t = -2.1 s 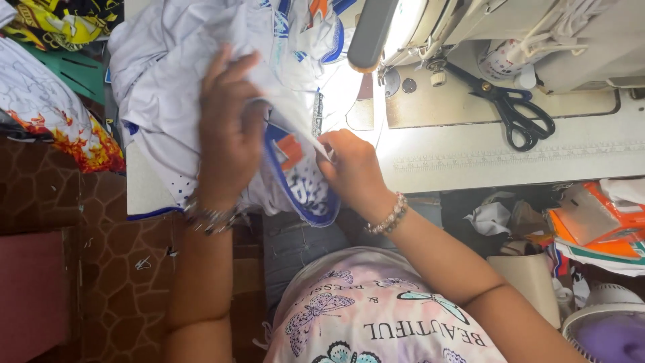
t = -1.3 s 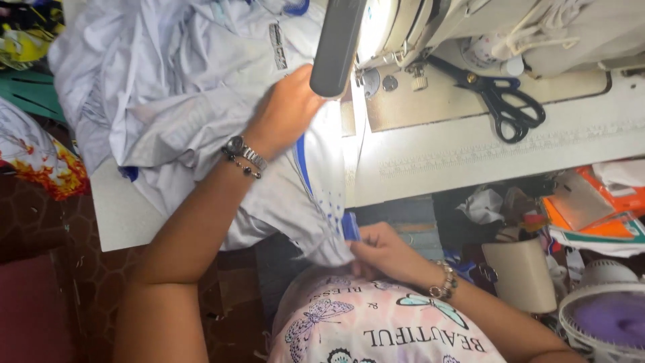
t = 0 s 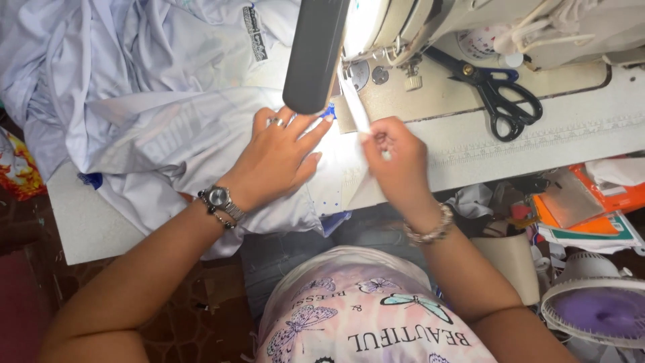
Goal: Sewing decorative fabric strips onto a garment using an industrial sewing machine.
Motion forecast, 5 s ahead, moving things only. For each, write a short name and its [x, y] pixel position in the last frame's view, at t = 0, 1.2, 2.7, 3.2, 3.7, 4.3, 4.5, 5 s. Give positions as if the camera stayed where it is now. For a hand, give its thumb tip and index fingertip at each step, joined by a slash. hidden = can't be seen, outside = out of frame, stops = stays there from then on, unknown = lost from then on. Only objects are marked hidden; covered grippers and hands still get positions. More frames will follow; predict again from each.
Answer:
white jersey with blue trim: [197, 126] [218, 123] [223, 114] [221, 117] [208, 117] [195, 103] [185, 90] [199, 89]
white fabric strip: [363, 126] [350, 128] [360, 124] [355, 116] [369, 134] [456, 108] stops
left hand: [316, 151]/[330, 123] [331, 141]/[348, 106] [356, 170]/[354, 134] [350, 180]/[355, 144] [328, 109]/[318, 89] [312, 145]/[308, 137] [313, 123]/[308, 115] [287, 139]/[284, 135]
right hand: [368, 136]/[368, 137] [351, 157]/[353, 156] [362, 173]/[363, 173] [362, 179]/[362, 176] [363, 129]/[364, 124] [541, 149]/[551, 143] [370, 137]/[372, 108] [389, 105]/[376, 104]

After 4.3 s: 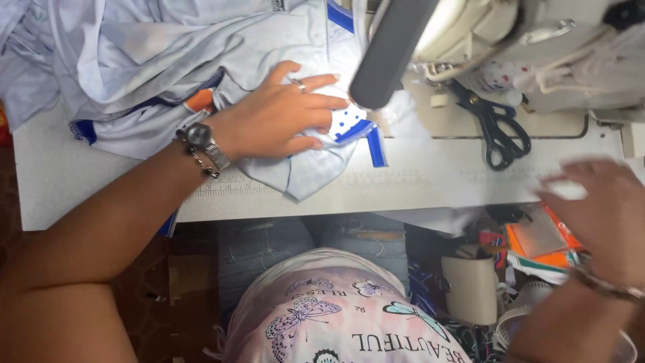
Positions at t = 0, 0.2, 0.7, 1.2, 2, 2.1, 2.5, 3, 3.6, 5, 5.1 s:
white jersey with blue trim: [207, 81] [202, 65] [217, 67] [234, 90] [241, 100] [242, 102] [237, 97] [236, 97] [233, 95] stops
left hand: [320, 146]/[316, 137] [328, 125]/[324, 116] [298, 136]/[295, 132] [351, 192]/[364, 168] [333, 191]/[347, 168] [335, 191]/[349, 169] [336, 175]/[345, 164] [334, 176]/[340, 161] [356, 148]/[365, 146] [351, 134]/[357, 132] [352, 134]/[358, 132]
right hand: [527, 186]/[536, 182] [378, 148]/[385, 120] [399, 121]/[388, 117] [383, 156]/[371, 141] [363, 192]/[367, 204] [361, 189]/[366, 199] [371, 145]/[377, 143] [382, 141]/[383, 133] [359, 176]/[373, 188] [384, 138]/[389, 131] [381, 133]/[383, 129]

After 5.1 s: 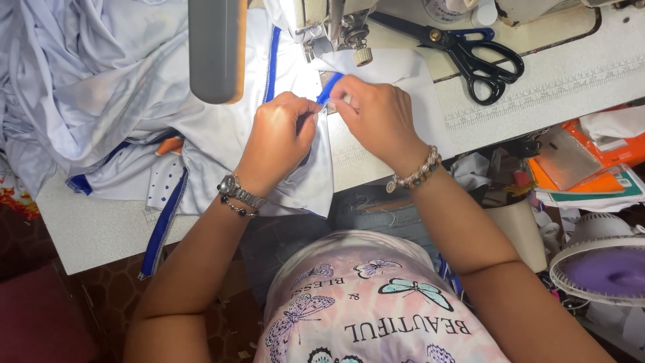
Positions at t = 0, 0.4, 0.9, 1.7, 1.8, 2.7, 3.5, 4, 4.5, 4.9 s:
white jersey with blue trim: [176, 111] [178, 112] [180, 114] [178, 112] [177, 110] [170, 108] [170, 98] [173, 98] [173, 106] [168, 109]
white fabric strip: [415, 81] [389, 65] [409, 76] [409, 76] [409, 76] [381, 70] [332, 113] [325, 119] [317, 113] [337, 87]
left hand: [310, 115]/[316, 111] [307, 115]/[316, 110] [315, 127]/[323, 114] [315, 129]/[314, 120] [313, 128]/[315, 121] [311, 125]/[322, 115] [313, 126]/[322, 113] [313, 127]/[318, 122] [309, 125]/[318, 114] [296, 92]/[295, 98]
right hand: [341, 104]/[341, 99] [375, 84]/[385, 89] [334, 160]/[341, 173] [331, 166]/[331, 121] [330, 167]/[331, 121] [391, 84]/[393, 77] [339, 148]/[346, 152] [331, 148]/[342, 166] [329, 146]/[332, 144] [344, 99]/[344, 102]

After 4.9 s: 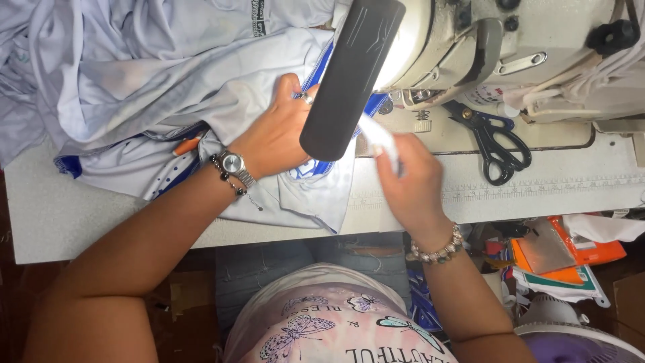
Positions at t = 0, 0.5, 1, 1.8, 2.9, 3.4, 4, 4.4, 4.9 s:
white fabric strip: [379, 139] [360, 152] [363, 154] [354, 132] [362, 147] [386, 139] [353, 153] [350, 150] [381, 145]
left hand: [330, 128]/[326, 132] [338, 134]/[329, 138] [342, 140]/[344, 130] [345, 157]/[338, 137] [336, 159]/[330, 149] [342, 177]/[345, 154] [344, 180]/[349, 151] [339, 179]/[349, 142] [339, 170]/[335, 159]
right hand: [379, 150]/[377, 152] [358, 173]/[352, 172] [360, 182]/[355, 178] [378, 146]/[361, 131] [376, 157]/[371, 159] [393, 156]/[388, 158] [353, 186]/[358, 192] [351, 187]/[354, 184] [386, 155]/[385, 175]

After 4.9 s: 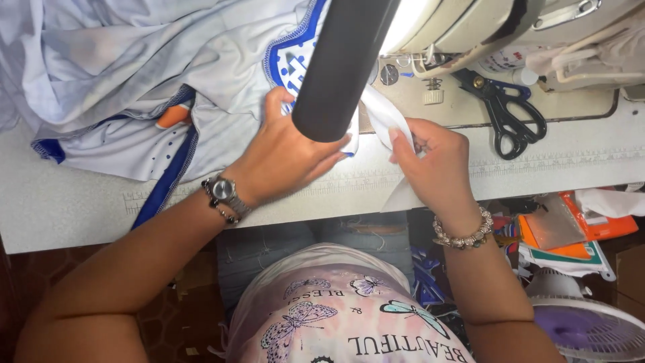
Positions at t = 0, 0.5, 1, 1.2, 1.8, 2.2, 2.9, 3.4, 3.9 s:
white jersey with blue trim: [192, 86] [191, 78] [188, 74] [187, 73] [187, 71] [190, 67] [187, 69] [189, 74] [185, 79]
white fabric strip: [388, 121] [386, 109] [382, 96] [382, 99] [382, 120] [360, 133] [360, 137] [359, 137] [352, 131]
left hand: [342, 150]/[338, 138] [341, 147]/[345, 145] [325, 136]/[345, 133] [328, 152]/[346, 149] [324, 169]/[353, 155] [325, 167]/[352, 155] [329, 168]/[350, 156] [324, 162]/[346, 154] [306, 119]/[310, 133]
right hand: [393, 132]/[392, 154] [376, 137]/[365, 135] [368, 142]/[367, 148] [364, 153]/[363, 154] [390, 144]/[383, 134] [363, 164]/[363, 163] [360, 170]/[366, 172] [357, 171]/[360, 169] [360, 134]/[364, 139]

